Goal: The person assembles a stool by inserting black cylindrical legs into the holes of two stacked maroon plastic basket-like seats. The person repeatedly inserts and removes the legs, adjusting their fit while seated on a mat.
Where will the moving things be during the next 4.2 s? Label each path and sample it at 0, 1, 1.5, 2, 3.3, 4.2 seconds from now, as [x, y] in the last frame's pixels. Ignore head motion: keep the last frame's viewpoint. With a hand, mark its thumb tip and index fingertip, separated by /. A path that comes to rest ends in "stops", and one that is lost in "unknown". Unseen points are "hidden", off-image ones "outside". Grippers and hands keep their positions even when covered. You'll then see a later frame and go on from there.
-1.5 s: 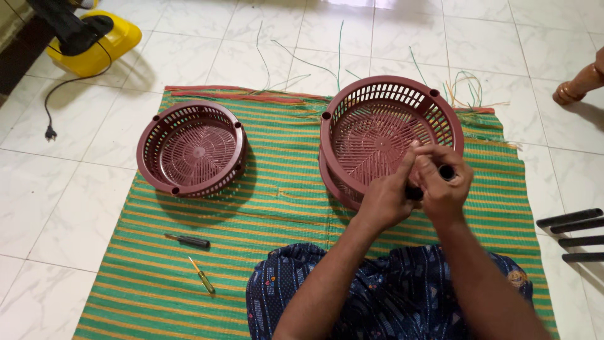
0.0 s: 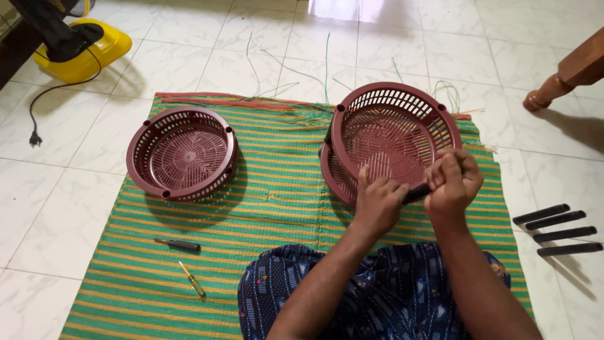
two-tier maroon basket rack with black legs: [392, 146] [366, 162] [365, 159] [365, 163] [391, 136] [412, 157]
black plastic tube leg: [439, 182] [440, 184] [441, 180] [437, 179] [454, 177] [474, 123]
left hand: [403, 194]/[407, 187] [416, 215]/[405, 208] [416, 210]/[406, 206] [415, 210]/[404, 203] [401, 185]/[402, 157] [408, 177]/[384, 176]
right hand: [448, 155]/[440, 156] [447, 169]/[431, 166] [453, 143]/[446, 137] [443, 169]/[426, 161] [491, 149]/[477, 161] [496, 103]/[498, 96]

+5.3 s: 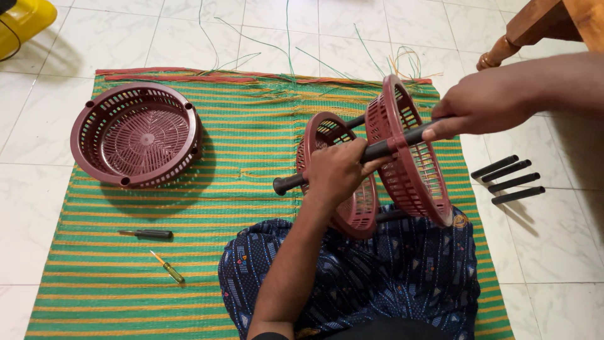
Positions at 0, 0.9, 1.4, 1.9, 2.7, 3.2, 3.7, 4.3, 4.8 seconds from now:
two-tier maroon basket rack with black legs: [382, 161] [372, 121] [368, 121] [339, 106] [368, 122] [351, 113] [366, 128] [363, 128] [370, 137]
black plastic tube leg: [451, 126] [436, 99] [443, 111] [437, 111] [447, 105] [437, 87] [435, 97] [443, 107] [432, 101]
left hand: [387, 162]/[359, 158] [372, 181]/[382, 171] [375, 168]/[375, 156] [368, 162]/[368, 154] [367, 168]/[372, 153] [365, 158]/[365, 149] [362, 164]/[368, 148] [364, 164]/[370, 148] [351, 162]/[359, 149]
right hand: [427, 140]/[451, 134] [414, 116]/[425, 105] [434, 117]/[432, 102] [422, 127]/[428, 114] [462, 106]/[479, 100] [426, 98]/[429, 91] [432, 90]/[427, 87] [438, 119]/[439, 112] [429, 119]/[451, 81]

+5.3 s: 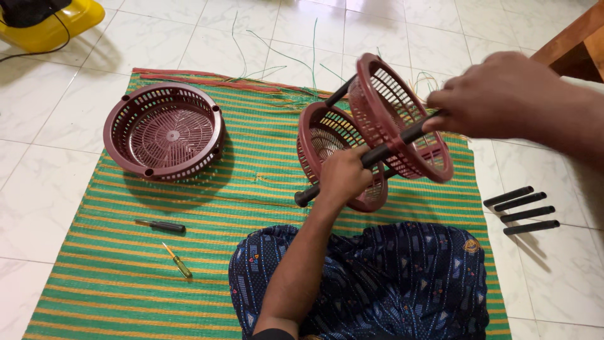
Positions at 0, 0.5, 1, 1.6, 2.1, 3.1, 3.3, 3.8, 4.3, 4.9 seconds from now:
two-tier maroon basket rack with black legs: [375, 135] [387, 154] [388, 142] [395, 158] [390, 158] [371, 134] [377, 143] [387, 156] [388, 158] [362, 133]
black plastic tube leg: [445, 115] [446, 121] [439, 111] [464, 128] [454, 122] [395, 103] [421, 116] [432, 116] [431, 126] [351, 121]
left hand: [367, 168]/[372, 155] [358, 168]/[368, 156] [369, 164]/[372, 156] [367, 168]/[377, 154] [362, 164]/[368, 155] [353, 157]/[349, 153] [352, 161]/[355, 152] [352, 158]/[358, 149] [354, 158]/[361, 147] [332, 162]/[330, 160]
right hand: [435, 129]/[449, 110] [435, 141]/[454, 116] [438, 117]/[437, 104] [444, 143]/[457, 132] [445, 118]/[459, 108] [413, 152]/[412, 135] [412, 140]/[406, 116] [419, 132]/[434, 104] [405, 139]/[437, 132] [418, 140]/[436, 116]

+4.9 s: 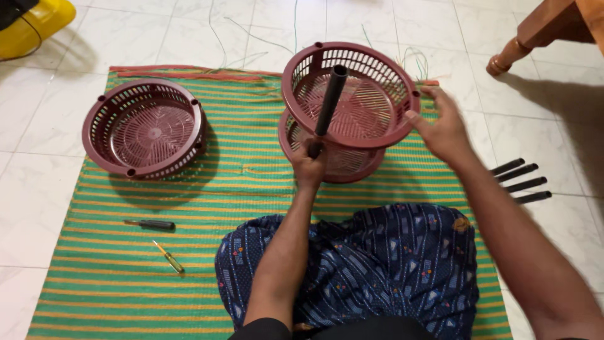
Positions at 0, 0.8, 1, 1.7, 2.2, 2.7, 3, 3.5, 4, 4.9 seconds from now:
two-tier maroon basket rack with black legs: [347, 111] [342, 113] [364, 106] [362, 113] [346, 106] stops
black plastic tube leg: [330, 100] [310, 117] [298, 91] [308, 62] [285, 63] stops
black plastic tube leg: [530, 198] [530, 198] [530, 198] [530, 198] [530, 198] [530, 198] [530, 198] [518, 194] [498, 165] [395, 162]
left hand: [322, 144]/[320, 143] [307, 147]/[298, 139] [293, 133]/[292, 116] [311, 127]/[290, 119] [365, 168]/[360, 151] [476, 189]/[471, 172] [492, 208]/[495, 189] [488, 223]/[497, 197] [480, 195]/[485, 167] [372, 174]/[390, 151]
right hand: [406, 114]/[423, 88] [391, 116]/[393, 107] [404, 128]/[414, 117] [385, 170]/[395, 154] [459, 192]/[478, 181] [483, 204]/[487, 200] [481, 202]/[507, 207] [504, 192]/[522, 184] [490, 166]/[507, 155] [380, 169]/[381, 158]

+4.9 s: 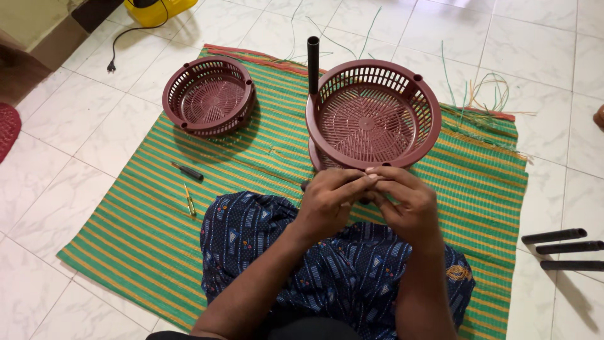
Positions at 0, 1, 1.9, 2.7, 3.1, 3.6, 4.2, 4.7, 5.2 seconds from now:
two-tier maroon basket rack with black legs: [371, 123] [371, 123] [376, 128] [379, 120] [371, 136] [377, 131] stops
black plastic tube leg: [313, 65] [313, 65] [313, 65] [322, 53] [343, 66] [353, 71] stops
black plastic tube leg: [363, 184] [349, 170] [452, 171] [477, 166] [489, 163] [380, 152] [347, 150] [352, 150] [355, 157]
left hand: [357, 193]/[374, 175] [331, 161]/[319, 151] [328, 159]/[321, 154] [341, 147]/[337, 143] [323, 140]/[325, 142] [341, 158]/[334, 126] [355, 160]/[355, 141] [358, 161]/[358, 142] [359, 168]/[359, 147]
right hand: [370, 192]/[371, 180] [377, 183]/[371, 168] [474, 171]/[459, 161] [459, 173]/[488, 149] [470, 170]/[504, 153] [365, 173]/[374, 149] [375, 168]/[373, 160] [366, 169]/[364, 165] [362, 174]/[366, 166]

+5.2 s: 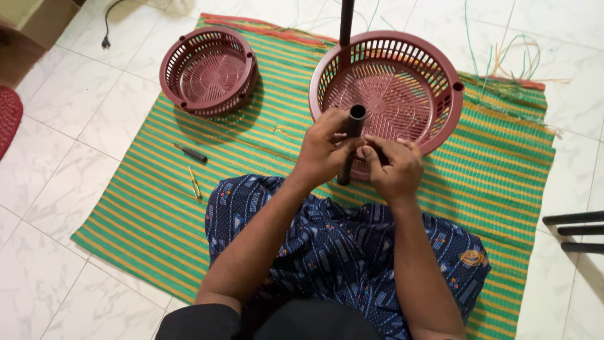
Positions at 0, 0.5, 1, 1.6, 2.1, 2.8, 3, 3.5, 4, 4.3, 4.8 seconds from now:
two-tier maroon basket rack with black legs: [383, 101] [383, 103] [383, 103] [372, 92] [365, 100] [365, 99] [365, 97] [368, 92] [371, 98] stops
black plastic tube leg: [346, 19] [346, 19] [346, 19] [274, 16] hidden hidden hidden [252, 3] outside stops
black plastic tube leg: [354, 129] [355, 128] [356, 127] [365, 133] [370, 139] [368, 138] [373, 136] [374, 137] [369, 136] [364, 134] [360, 136]
left hand: [359, 141]/[359, 117] [354, 140]/[357, 114] [353, 147]/[353, 122] [346, 159]/[348, 135] [351, 164]/[349, 140] stops
right hand: [363, 147]/[368, 137] [358, 143]/[371, 116] [353, 144]/[359, 121] [355, 148]/[371, 113] [363, 146]/[372, 123] [355, 143]/[372, 123] [355, 139]/[373, 124] [361, 142]/[375, 123] [360, 140]/[372, 119] [357, 142]/[363, 114] [353, 142]/[358, 115]

